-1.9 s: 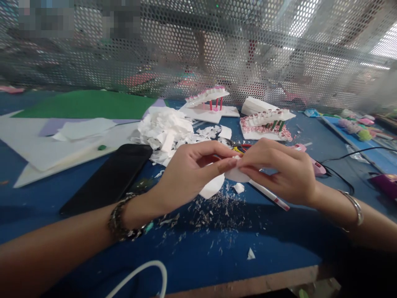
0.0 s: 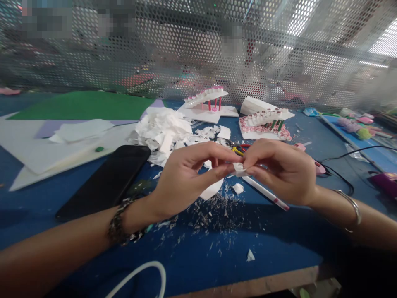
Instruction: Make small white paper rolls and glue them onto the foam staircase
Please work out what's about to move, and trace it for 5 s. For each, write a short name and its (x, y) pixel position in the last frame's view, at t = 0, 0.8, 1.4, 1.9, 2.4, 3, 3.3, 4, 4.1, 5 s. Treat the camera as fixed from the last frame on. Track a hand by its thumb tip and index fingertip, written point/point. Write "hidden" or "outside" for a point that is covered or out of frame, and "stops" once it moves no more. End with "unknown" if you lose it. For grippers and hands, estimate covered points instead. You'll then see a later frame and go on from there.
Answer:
left hand: (236, 167)/(240, 163) (237, 168)/(242, 167) (235, 166)/(235, 166) (234, 164)/(232, 165) (234, 164)/(234, 166) (229, 162)/(241, 166) (237, 170)/(244, 169) (233, 157)/(236, 161) (232, 157)/(235, 162) (239, 172)/(241, 171)
right hand: (247, 171)/(246, 173) (243, 173)/(247, 173) (239, 174)/(244, 165) (243, 168)/(241, 159) (244, 166)/(243, 167) (239, 165)/(244, 164) (240, 168)/(245, 168) (246, 164)/(236, 166) (244, 166)/(234, 166) (241, 166)/(246, 169)

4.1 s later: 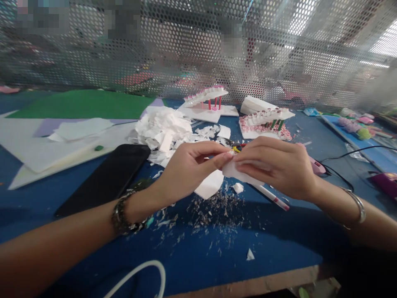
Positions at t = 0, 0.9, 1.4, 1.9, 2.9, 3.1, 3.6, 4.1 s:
left hand: (232, 156)/(235, 162) (239, 172)/(241, 171) (234, 163)/(242, 164) (236, 165)/(240, 166) (236, 161)/(239, 165) (234, 160)/(238, 162) (238, 165)/(240, 170) (240, 175)/(244, 169)
right hand: (244, 166)/(235, 165) (241, 165)/(246, 168) (246, 164)/(246, 164) (244, 169)/(247, 171) (250, 170)/(239, 173) (247, 172)/(237, 169) (249, 169)/(245, 169) (243, 168)/(246, 170)

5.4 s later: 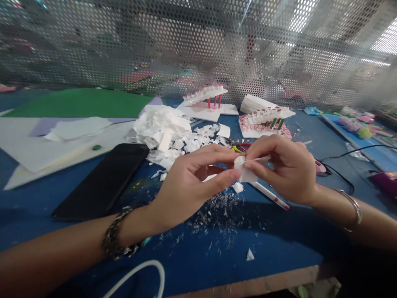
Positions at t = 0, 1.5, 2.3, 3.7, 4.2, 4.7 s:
white paper strip roll: (243, 168) (238, 165) (238, 164) (240, 166) (236, 187) (233, 192)
left hand: (238, 171)/(249, 162) (237, 166)/(244, 164) (233, 165)/(246, 155) (235, 162)/(239, 157) (235, 184)/(234, 181) (236, 187)/(237, 184)

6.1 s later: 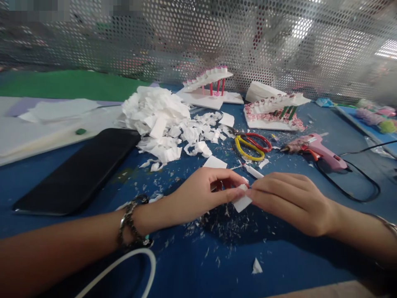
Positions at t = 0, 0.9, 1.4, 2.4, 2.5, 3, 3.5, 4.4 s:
left hand: (246, 191)/(247, 189) (246, 190)/(247, 190) (245, 192)/(249, 189) (239, 193)/(249, 185) (239, 192)/(249, 189) (242, 190)/(248, 185) (245, 201)/(247, 195) (240, 201)/(245, 197)
right hand: (266, 205)/(251, 199) (262, 204)/(247, 196) (254, 195)/(251, 196) (253, 191)/(254, 194) (253, 192)/(255, 195) (253, 192)/(255, 193) (253, 202)/(255, 206) (252, 205)/(252, 204)

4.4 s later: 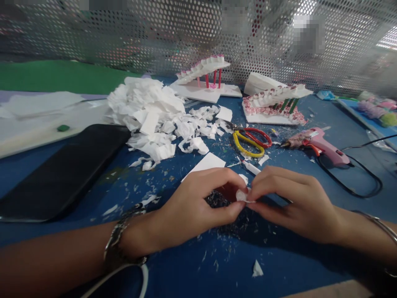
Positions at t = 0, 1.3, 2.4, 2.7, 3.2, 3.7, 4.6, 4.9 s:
white paper strip roll: (242, 196) (243, 185) (241, 184) (241, 184) (241, 184) (241, 182) (244, 188) (245, 190)
pink hot glue gun: (318, 142) (315, 139) (291, 154) (291, 153) (291, 153) (291, 153) (317, 143) (317, 143)
left hand: (239, 202)/(244, 197) (234, 190)/(237, 186) (229, 191)/(236, 187) (230, 189)/(235, 185) (230, 188)/(235, 184) (230, 186)/(235, 184) (235, 195)/(237, 193) (236, 201)/(237, 196)
right hand: (252, 205)/(252, 205) (317, 147)/(329, 151) (287, 178)/(295, 156) (291, 175)/(296, 157) (295, 175)/(294, 158) (293, 174)/(297, 160) (310, 157)/(309, 157) (260, 217)/(262, 212)

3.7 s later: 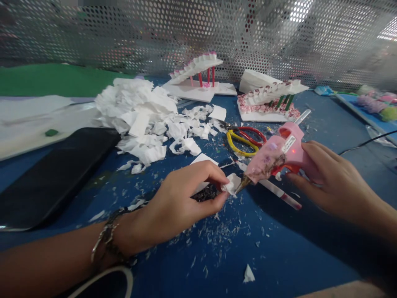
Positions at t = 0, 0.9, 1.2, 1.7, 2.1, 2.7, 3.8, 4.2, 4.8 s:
white paper strip roll: (232, 184) (234, 190) (235, 192) (235, 194) (237, 195) (237, 199) (237, 200) (237, 201) (238, 204)
pink hot glue gun: (284, 151) (309, 141) stops
left hand: (220, 188)/(225, 186) (225, 198)/(226, 196) (226, 203)/(226, 199) (227, 205)/(227, 200) (230, 205)/(230, 201) (227, 208)/(231, 207) (228, 210)/(233, 207) (228, 210)/(233, 207) (228, 211)/(232, 211)
right hand: (287, 174)/(291, 159) (303, 156)/(303, 156) (250, 220)/(252, 216) (248, 212)/(249, 212) (248, 211)/(249, 211) (247, 210)/(248, 210) (249, 205)/(249, 209) (251, 203)/(249, 204) (254, 197)/(246, 199)

